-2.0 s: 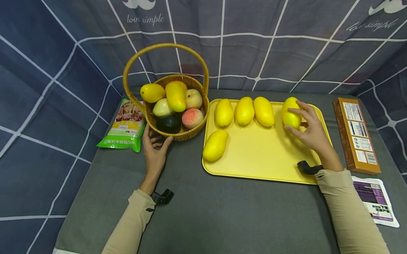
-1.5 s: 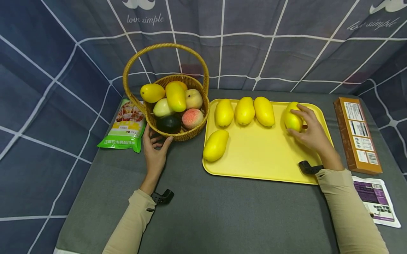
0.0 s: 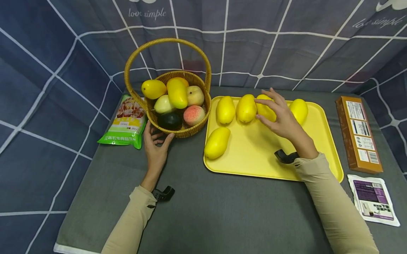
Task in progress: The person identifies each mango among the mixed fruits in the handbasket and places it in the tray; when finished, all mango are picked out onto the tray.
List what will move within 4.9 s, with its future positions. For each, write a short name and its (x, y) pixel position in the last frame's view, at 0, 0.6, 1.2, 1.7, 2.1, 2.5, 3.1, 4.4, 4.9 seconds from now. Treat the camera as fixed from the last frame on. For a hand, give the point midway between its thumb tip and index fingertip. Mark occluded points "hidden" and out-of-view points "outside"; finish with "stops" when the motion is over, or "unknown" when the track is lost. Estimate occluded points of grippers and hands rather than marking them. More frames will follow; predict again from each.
yellow mango: (177, 93) (177, 93) (176, 93) (176, 93) (177, 93) (182, 95) (193, 103) (233, 129) (244, 138)
right hand: (256, 109) (197, 102) (171, 96) (173, 98) (175, 98) (180, 100) (192, 110) (233, 138) (243, 148)

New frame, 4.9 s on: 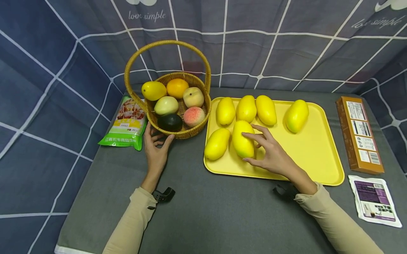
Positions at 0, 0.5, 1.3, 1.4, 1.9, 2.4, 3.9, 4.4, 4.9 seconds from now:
yellow mango: (154, 90) (154, 90) (154, 90) (154, 90) (154, 90) (154, 90) (155, 91) (160, 95) (164, 103)
right hand: (243, 149) (244, 151) (245, 153) (246, 153) (217, 130) (180, 110) (146, 92) (155, 99) (162, 111)

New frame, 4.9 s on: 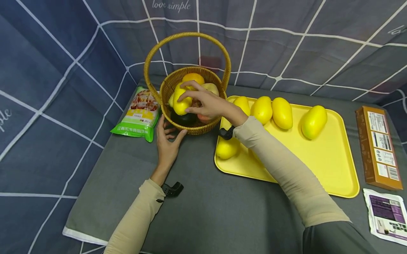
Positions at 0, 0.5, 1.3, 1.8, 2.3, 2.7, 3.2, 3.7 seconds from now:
yellow mango: (182, 98) (182, 99) (206, 101) (225, 107) (237, 117) (256, 125) (291, 137) (289, 145)
right hand: (179, 106) (175, 104) (201, 108) (222, 117) (235, 128) (256, 135) (290, 147) (289, 154)

